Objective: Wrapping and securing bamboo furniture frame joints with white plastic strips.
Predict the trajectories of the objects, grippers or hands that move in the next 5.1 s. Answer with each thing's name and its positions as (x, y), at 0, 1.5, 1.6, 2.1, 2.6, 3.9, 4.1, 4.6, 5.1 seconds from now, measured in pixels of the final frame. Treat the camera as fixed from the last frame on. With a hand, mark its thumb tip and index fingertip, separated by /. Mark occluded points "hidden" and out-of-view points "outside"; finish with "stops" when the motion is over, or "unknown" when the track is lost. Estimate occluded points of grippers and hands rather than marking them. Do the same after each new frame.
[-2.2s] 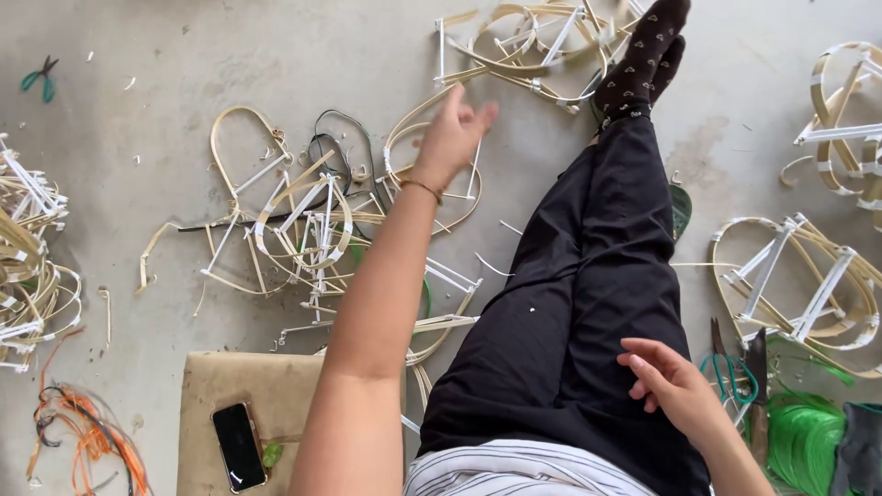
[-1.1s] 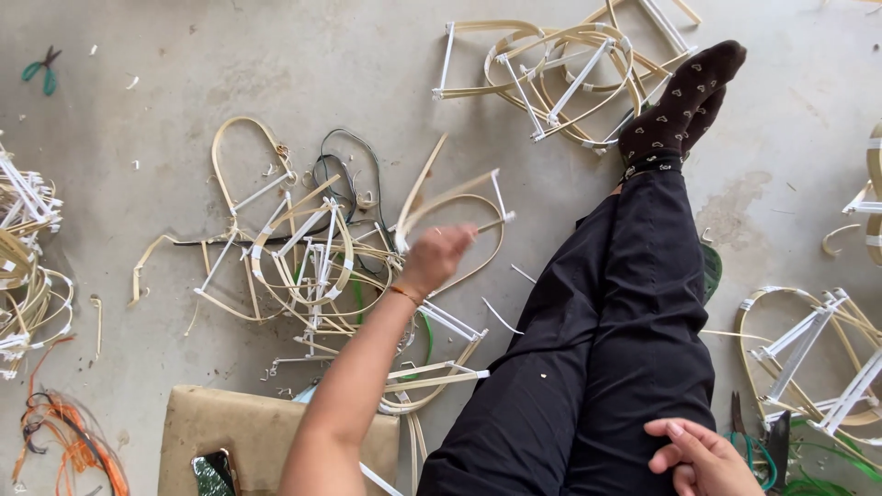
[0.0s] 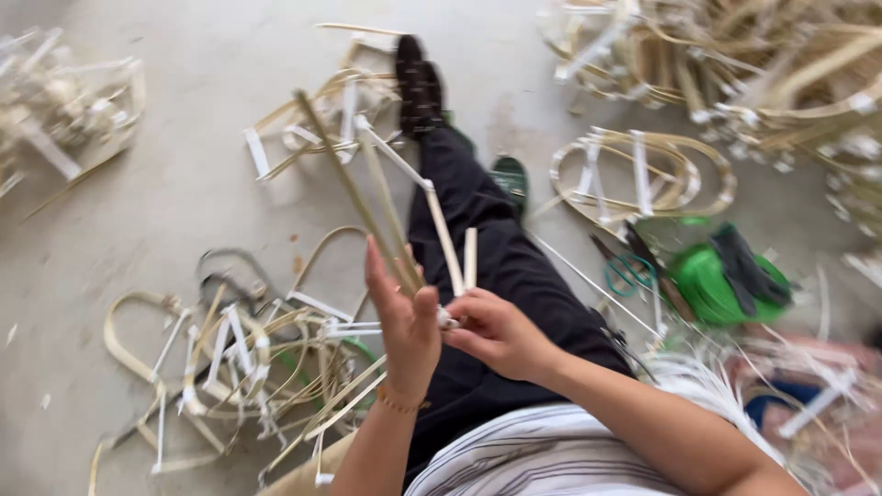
arched bamboo frame with white crossbar and loose ends: (400, 214) (372, 156) (413, 184) (425, 210) (411, 245) (451, 266) (454, 249) (446, 283) (487, 321)
large teal-handled scissors: (623, 267) (603, 286) (596, 272) (524, 353) (511, 370) (637, 337) stops
left hand: (433, 290)/(387, 242) (366, 249)/(372, 236) (404, 248)/(417, 237) (424, 263)/(463, 249) (428, 306)/(468, 284) (404, 266)/(434, 264) (411, 252)/(435, 258) (316, 276)/(315, 274) (463, 250)/(455, 249)
right hand: (451, 334)/(441, 320) (608, 296)/(617, 285) (595, 285)/(610, 271) (541, 332)/(506, 378) (508, 348)/(498, 379) (578, 274)/(577, 258) (477, 345)/(463, 298) (521, 252)/(496, 262) (510, 249)/(494, 243)

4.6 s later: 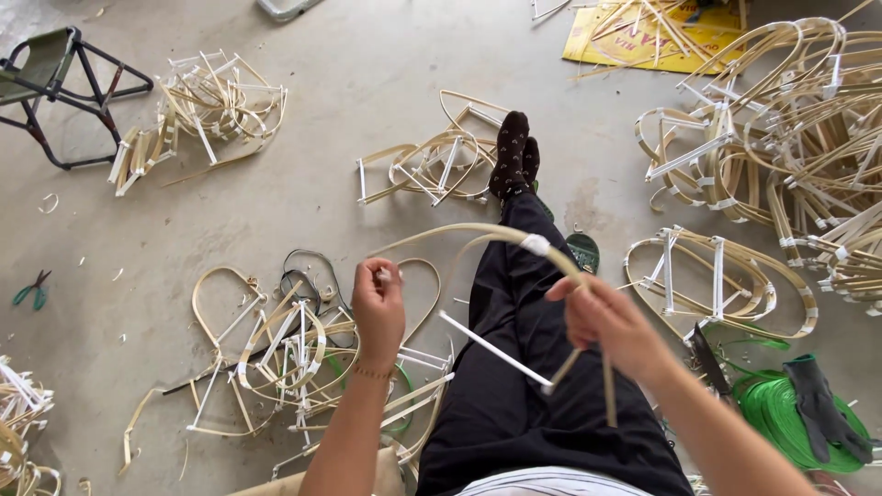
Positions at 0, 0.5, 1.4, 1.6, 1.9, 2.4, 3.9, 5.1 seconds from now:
arched bamboo frame with white crossbar and loose ends: (510, 296) (534, 344) (530, 360) (530, 356) (529, 355) (531, 355) (519, 292) (451, 329)
left hand: (397, 267)/(395, 266) (523, 286)/(515, 285) (508, 289)/(504, 291) (503, 289)/(502, 289) (508, 290)/(506, 294) (515, 287)/(506, 288) (458, 230)/(460, 224) (464, 305)/(469, 273)
right hand: (579, 294)/(553, 300) (567, 294)/(551, 289) (527, 290)/(542, 290) (525, 289)/(534, 288) (533, 291)/(538, 291) (536, 289)/(552, 285) (602, 280)/(593, 275) (700, 463)/(712, 438)

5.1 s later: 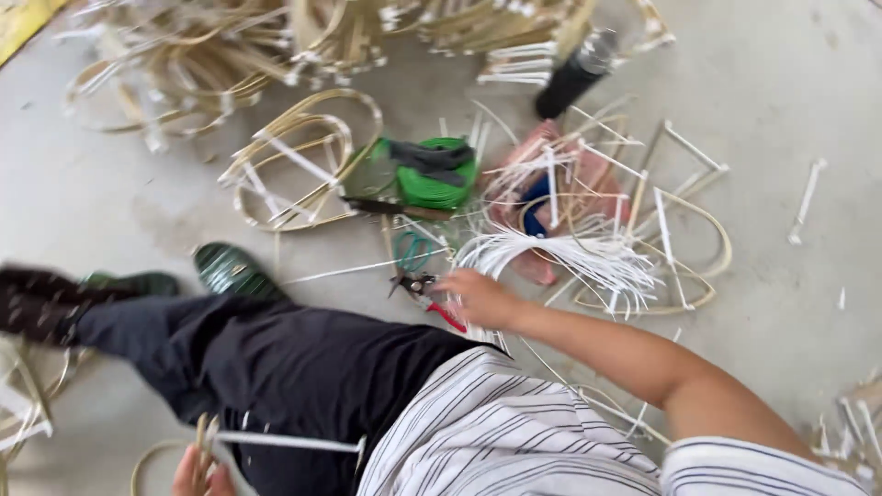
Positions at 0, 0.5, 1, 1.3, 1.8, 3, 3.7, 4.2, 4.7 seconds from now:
arched bamboo frame with white crossbar and loose ends: (262, 455) (275, 436) (286, 420) (300, 430) outside outside stops
U-shaped bamboo strip: hidden hidden (651, 147) (655, 65) (352, 290) hidden outside outside hidden
white plastic crossbar strip: hidden hidden hidden hidden (174, 306) hidden (85, 471) (305, 346) (434, 292)
right hand: (448, 309)/(434, 289) (564, 239)/(584, 219) (663, 179)/(648, 205) (678, 129)/(673, 151) (403, 248)/(427, 283) (449, 349)/(447, 345) outside (389, 440)/(398, 423) (438, 299)/(425, 295)

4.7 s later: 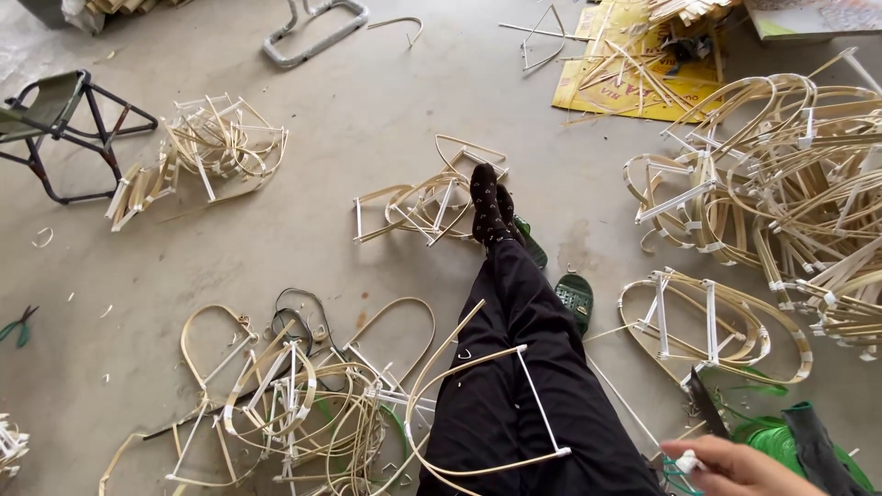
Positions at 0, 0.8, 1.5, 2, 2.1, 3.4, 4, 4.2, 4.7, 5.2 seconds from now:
arched bamboo frame with white crossbar and loose ends: (482, 411) (484, 397) (434, 384) (401, 374) (403, 376) (410, 399) (412, 412) (413, 415) (417, 415) (421, 412)
white plastic crossbar strip: (685, 464) (653, 432) (541, 451) (545, 439) (547, 434) (523, 400) (498, 419) (495, 426) (489, 420) (489, 418)
right hand: (685, 472)/(670, 454) (647, 451)/(627, 438) (486, 484)/(493, 468) (493, 487)/(495, 471) (498, 484)/(491, 464) (525, 365)/(515, 375) (495, 392)/(488, 404) (491, 398)/(486, 410) (519, 362)/(512, 369) (503, 383)/(499, 368)

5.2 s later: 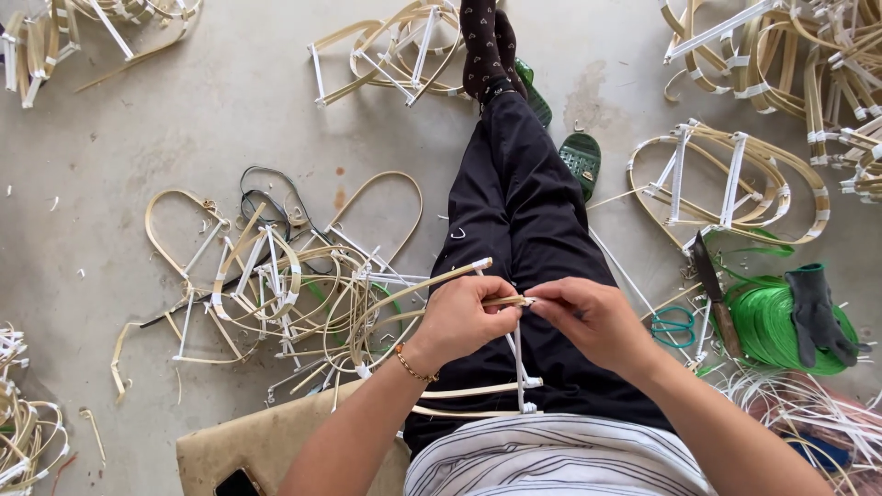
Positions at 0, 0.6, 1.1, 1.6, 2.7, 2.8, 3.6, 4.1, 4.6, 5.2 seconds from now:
left hand: (517, 314)/(514, 307) (514, 313)/(511, 311) (515, 309)/(508, 308) (502, 302)/(498, 283) (507, 302)/(506, 298) (505, 303)/(512, 296) (515, 323)/(519, 313) (491, 302)/(488, 297) (494, 292)/(496, 290) (503, 296)/(492, 293)
right hand: (538, 309)/(531, 289) (546, 315)/(532, 308) (534, 305)/(523, 297) (507, 327)/(509, 318) (524, 327)/(525, 326) (526, 323)/(527, 322) (506, 302)/(523, 318) (515, 303)/(521, 278) (497, 318)/(491, 298) (530, 269)/(522, 294)

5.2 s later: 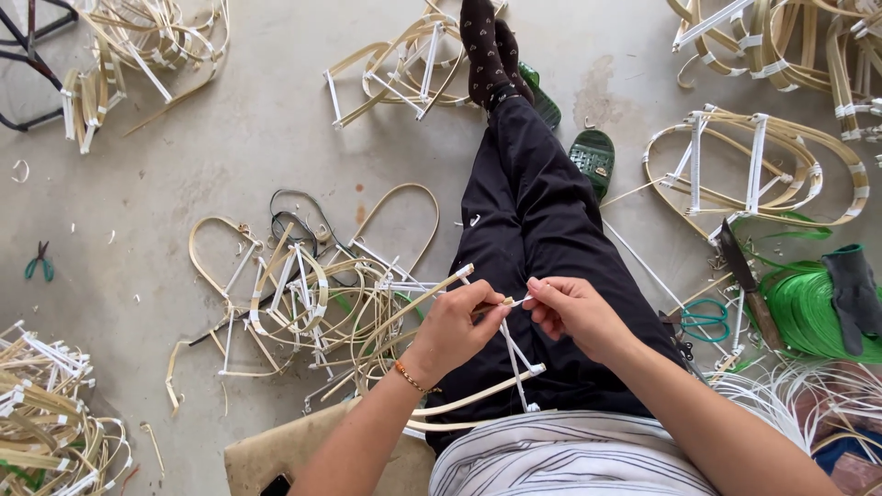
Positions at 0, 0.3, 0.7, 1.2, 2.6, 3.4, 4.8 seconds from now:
arched bamboo frame with white crossbar and loose ends: (444, 342) (443, 340) (449, 343) (447, 341) (459, 352) (452, 350) (460, 353)
left hand: (507, 310)/(496, 307) (504, 309)/(494, 306) (509, 318)/(509, 310) (507, 297)/(512, 284) (519, 327)/(513, 320) (524, 313)/(530, 308) (531, 318)/(518, 311)
right hand: (537, 280)/(531, 306) (527, 289)/(514, 300) (512, 271)/(518, 290) (519, 322)/(527, 312) (525, 304)/(525, 314) (544, 314)/(541, 301) (545, 312)/(534, 303)

